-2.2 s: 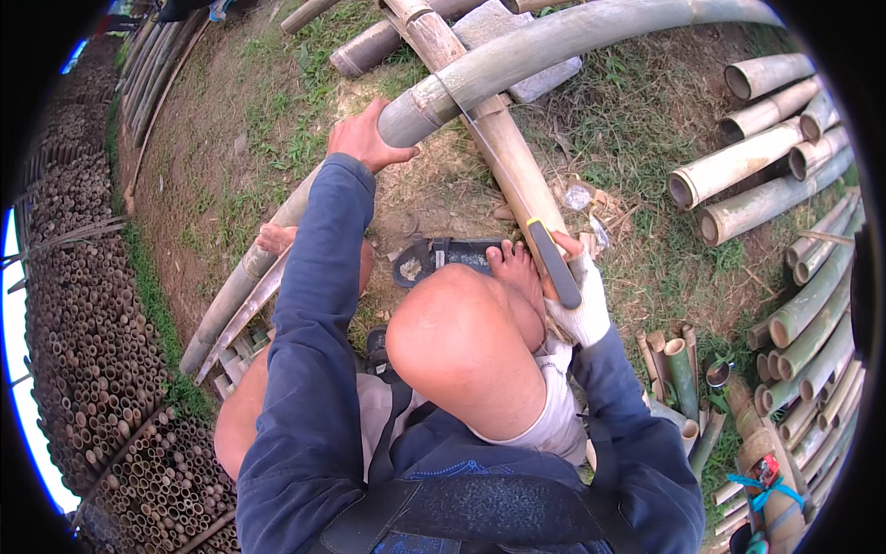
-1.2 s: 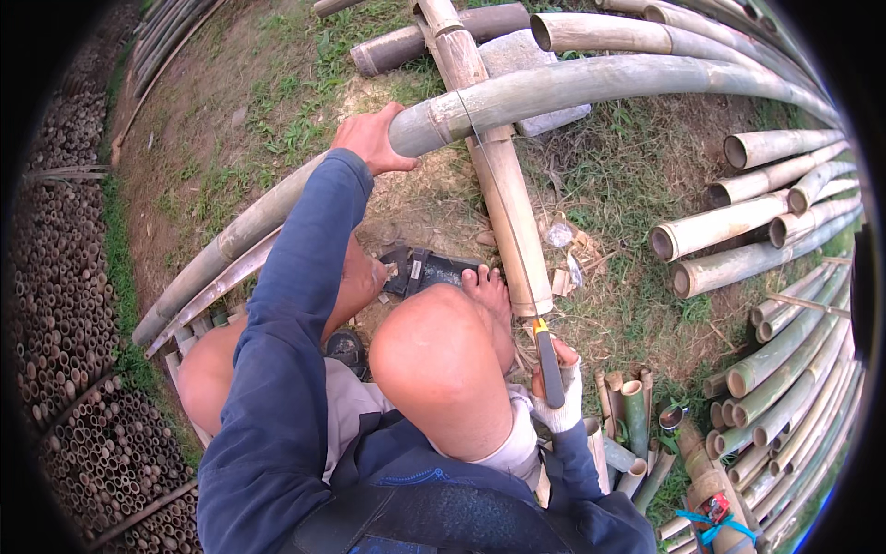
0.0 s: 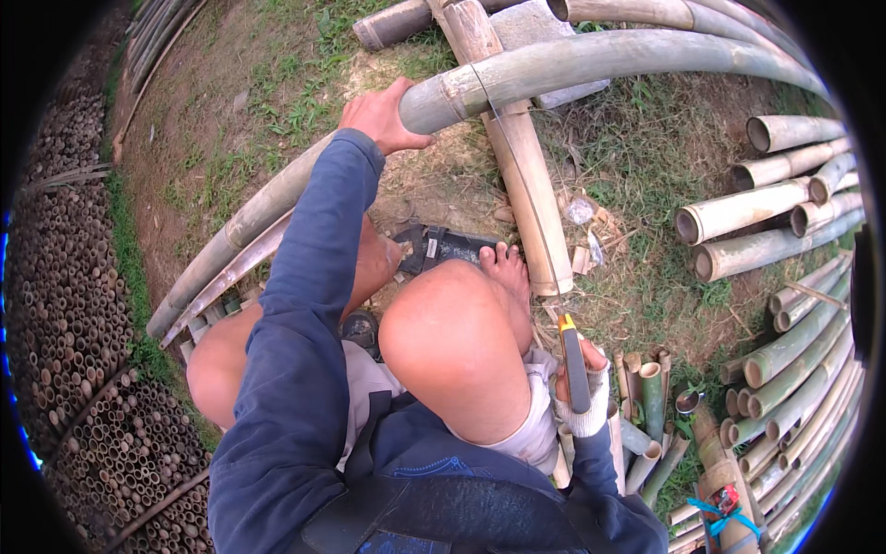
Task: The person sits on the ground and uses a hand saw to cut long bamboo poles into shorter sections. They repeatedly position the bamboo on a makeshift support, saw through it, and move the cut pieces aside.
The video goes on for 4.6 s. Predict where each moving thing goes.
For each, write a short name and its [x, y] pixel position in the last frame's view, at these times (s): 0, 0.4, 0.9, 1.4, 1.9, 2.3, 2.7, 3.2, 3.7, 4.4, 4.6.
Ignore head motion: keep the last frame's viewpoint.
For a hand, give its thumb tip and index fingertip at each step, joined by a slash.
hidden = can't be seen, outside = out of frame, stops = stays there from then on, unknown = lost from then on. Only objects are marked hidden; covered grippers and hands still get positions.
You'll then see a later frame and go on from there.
hand saw with black and yellow handle: [562, 307] [494, 113] [500, 129] [564, 301] [644, 324] [588, 321] [586, 301] [587, 299] [596, 297] [605, 251] [605, 249]
long green bamboo pole: [637, 51] [650, 51] [654, 49] [763, 100] stops
grey-green bamboo section: [260, 209] [258, 222] [267, 213] [264, 212] [250, 250] stops
left hand: [428, 140]/[412, 91] [429, 138]/[413, 87] [426, 137]/[408, 89] [422, 133]/[410, 89] [386, 144]/[380, 117] [304, 103]/[302, 67] [309, 163]/[317, 116] [338, 208]/[330, 169] [338, 215]/[323, 190] [386, 196]/[380, 152] [465, 156]/[463, 104]
right hand: [557, 370]/[580, 338] [506, 183]/[514, 151] [512, 201]/[521, 164] [576, 399]/[601, 376] [617, 425]/[648, 410] [554, 378]/[572, 357] [543, 368]/[549, 348] [549, 359]/[552, 346] [537, 339]/[542, 322] [556, 335]/[563, 314] [555, 321]/[561, 299]

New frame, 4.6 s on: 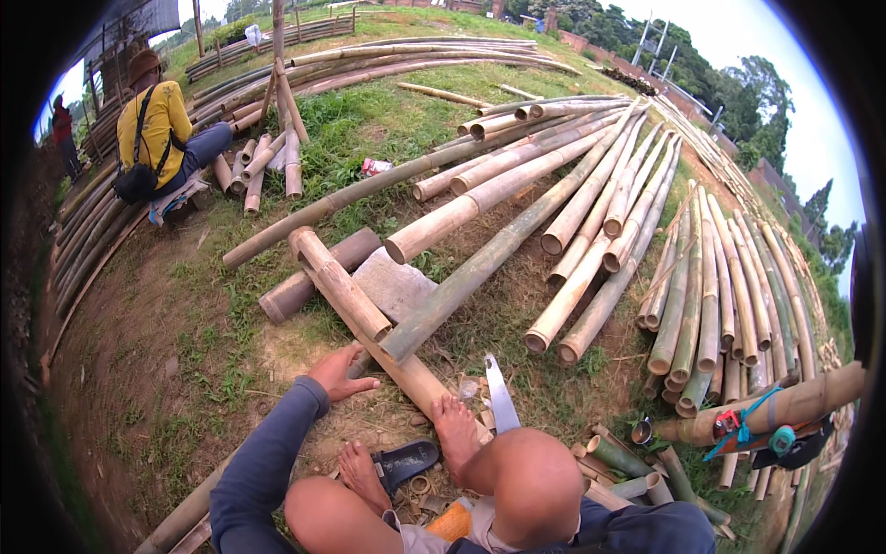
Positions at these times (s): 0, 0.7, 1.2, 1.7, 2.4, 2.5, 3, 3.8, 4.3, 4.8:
long green bamboo pole: [526, 224] [513, 230] [484, 246] [438, 258] [461, 332] [459, 332] [439, 339] [397, 302] [403, 297] [382, 318]
left hand: [378, 383]/[362, 350] [403, 383]/[377, 343] [415, 338]/[392, 312] [301, 423]/[287, 371] [357, 394]/[342, 373] [395, 409]/[380, 389] [404, 406]/[399, 390] [209, 449]/[191, 412] [355, 360]/[339, 318] [303, 400]/[292, 353]
right hand: [500, 470]/[494, 455] [477, 291]/[466, 303] [491, 264]/[463, 274] [389, 371]/[383, 354] [437, 381]/[441, 383] [453, 366]/[457, 370] [490, 304]/[482, 312] [362, 379]/[364, 362] [391, 397]/[389, 386] [407, 398]/[403, 387]

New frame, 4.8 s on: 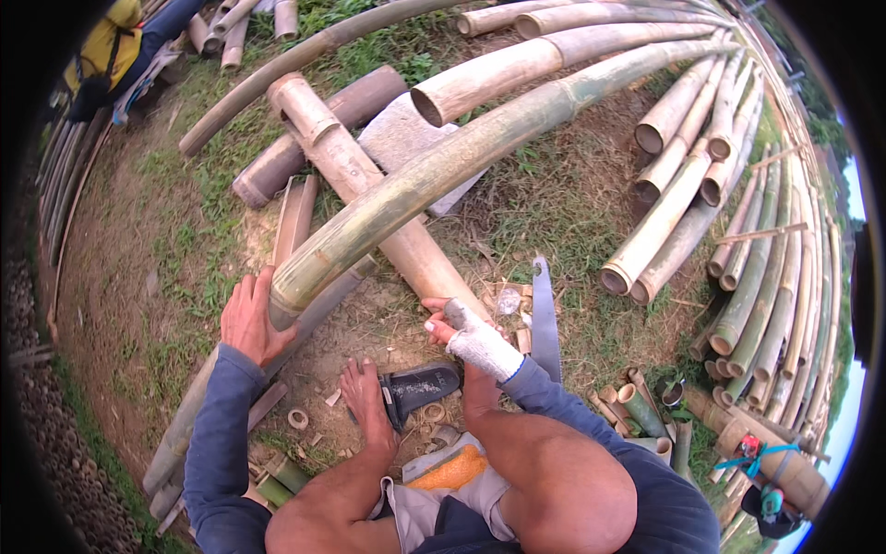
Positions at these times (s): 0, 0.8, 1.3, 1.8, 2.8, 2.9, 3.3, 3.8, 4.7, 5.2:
long green bamboo pole: [401, 197] [285, 273] stops
long split bamboo strip: [263, 406] [263, 406] [263, 406] [233, 426] [237, 447] [237, 447] [231, 452] [225, 442] [229, 452] [228, 445]
left hand: [291, 325]/[271, 266] [270, 432]/[251, 420] [265, 411]/[258, 398] [254, 413]/[243, 408] [209, 501]/[198, 492] [213, 505]/[204, 499] [271, 437]/[252, 416] [264, 414]/[252, 404] [232, 484]/[225, 493] [259, 429]/[244, 409]
right hand: [429, 324]/[424, 302] [440, 327]/[435, 304] [437, 334]/[429, 316] [435, 334]/[428, 313] [461, 366]/[447, 347] [469, 363]/[457, 346] [442, 350]/[430, 330] [457, 350]/[445, 327] [451, 340]/[443, 322] [441, 349]/[433, 325]

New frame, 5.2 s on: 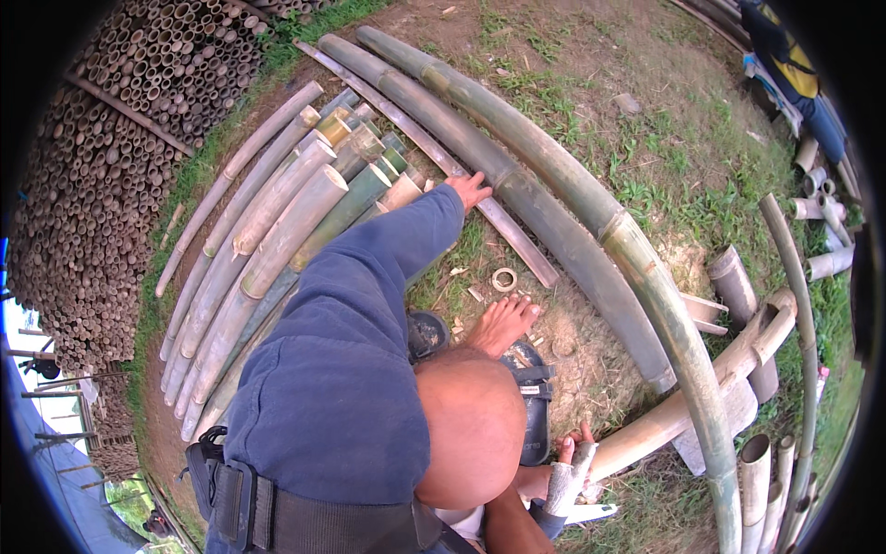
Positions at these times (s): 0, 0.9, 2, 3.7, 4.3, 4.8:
long green bamboo pole: [662, 298] [662, 298] [662, 298] [715, 456] [695, 408] [683, 360]
long split bamboo strip: [443, 159] [450, 216] [622, 229] [574, 396] [564, 381] [576, 368]
left hand: [466, 205]/[488, 190] [501, 322]/[509, 294] [640, 300]/[658, 265] [667, 391]/[724, 381] [634, 323]/[690, 313] [582, 255]/[634, 229]
right hand: [566, 438]/[583, 426] [595, 452]/[611, 406] [695, 412]/[731, 394] [595, 441]/[617, 427] [591, 437]/[617, 422] [592, 428]/[627, 418]

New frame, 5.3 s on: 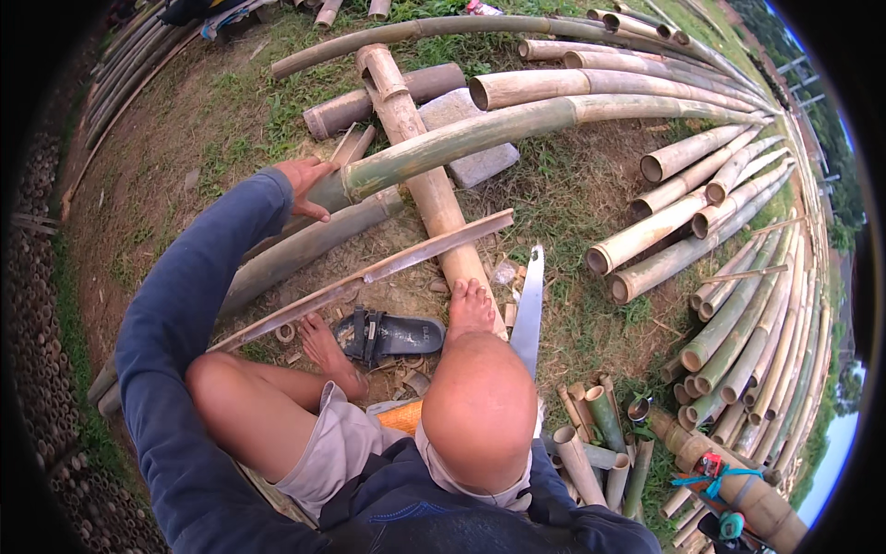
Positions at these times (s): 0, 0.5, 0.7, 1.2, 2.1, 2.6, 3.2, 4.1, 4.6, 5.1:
hand saw with black and yellow handle: [527, 330] [529, 289] [524, 278] [595, 402] [443, 207] [455, 266] [442, 264] [426, 196] [468, 283] [468, 329]
long green bamboo pole: [401, 162] [395, 163] [397, 161] [420, 147] [391, 165] [408, 157] [416, 152] stops
left hand: [322, 221]/[334, 165] [361, 208]/[352, 160] [367, 206]/[358, 156] [377, 200]/[364, 147] [346, 215]/[352, 157] [388, 199]/[372, 161] [376, 195]/[365, 152] [380, 197]/[367, 158] stops
right hand: [508, 402]/[521, 388] [509, 345]/[526, 323] [469, 315]/[483, 287] [508, 297]/[518, 273] [446, 293]/[462, 272] [467, 348]/[482, 314] [453, 335]/[465, 295] [441, 273]/[452, 239] [469, 359]/[486, 322] [475, 397]/[490, 360]

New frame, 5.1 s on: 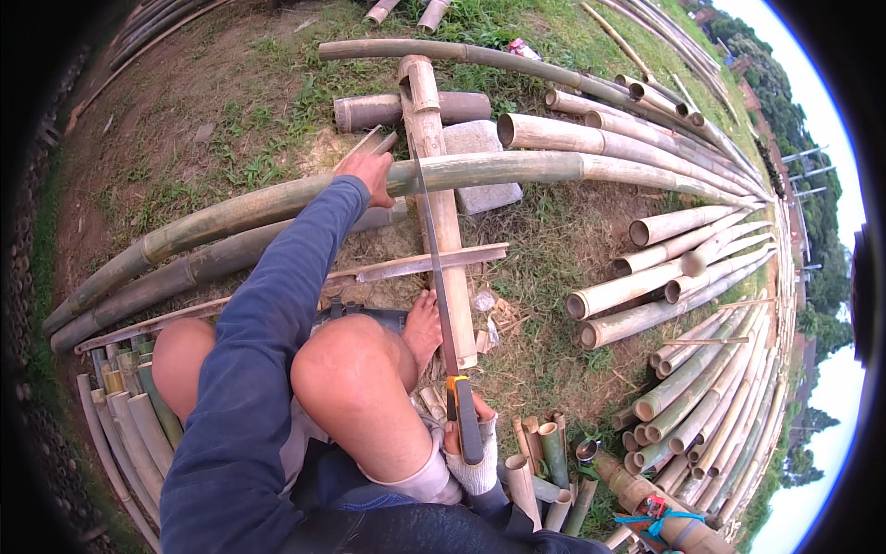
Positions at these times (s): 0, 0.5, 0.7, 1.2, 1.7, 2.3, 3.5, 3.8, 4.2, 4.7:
hand saw with black and yellow handle: [447, 346] [445, 314] [442, 275] [440, 299] [448, 338] [447, 341] [450, 340] [419, 185] [447, 297] [442, 316]
right hand: [447, 409]/[469, 377] [441, 374]/[461, 341] [444, 338]/[465, 305] [440, 354]/[460, 322] [447, 389]/[464, 356] [444, 392]/[466, 358] [451, 390]/[471, 358] [421, 248]/[435, 220] [449, 347]/[467, 315] [447, 363]/[463, 335]

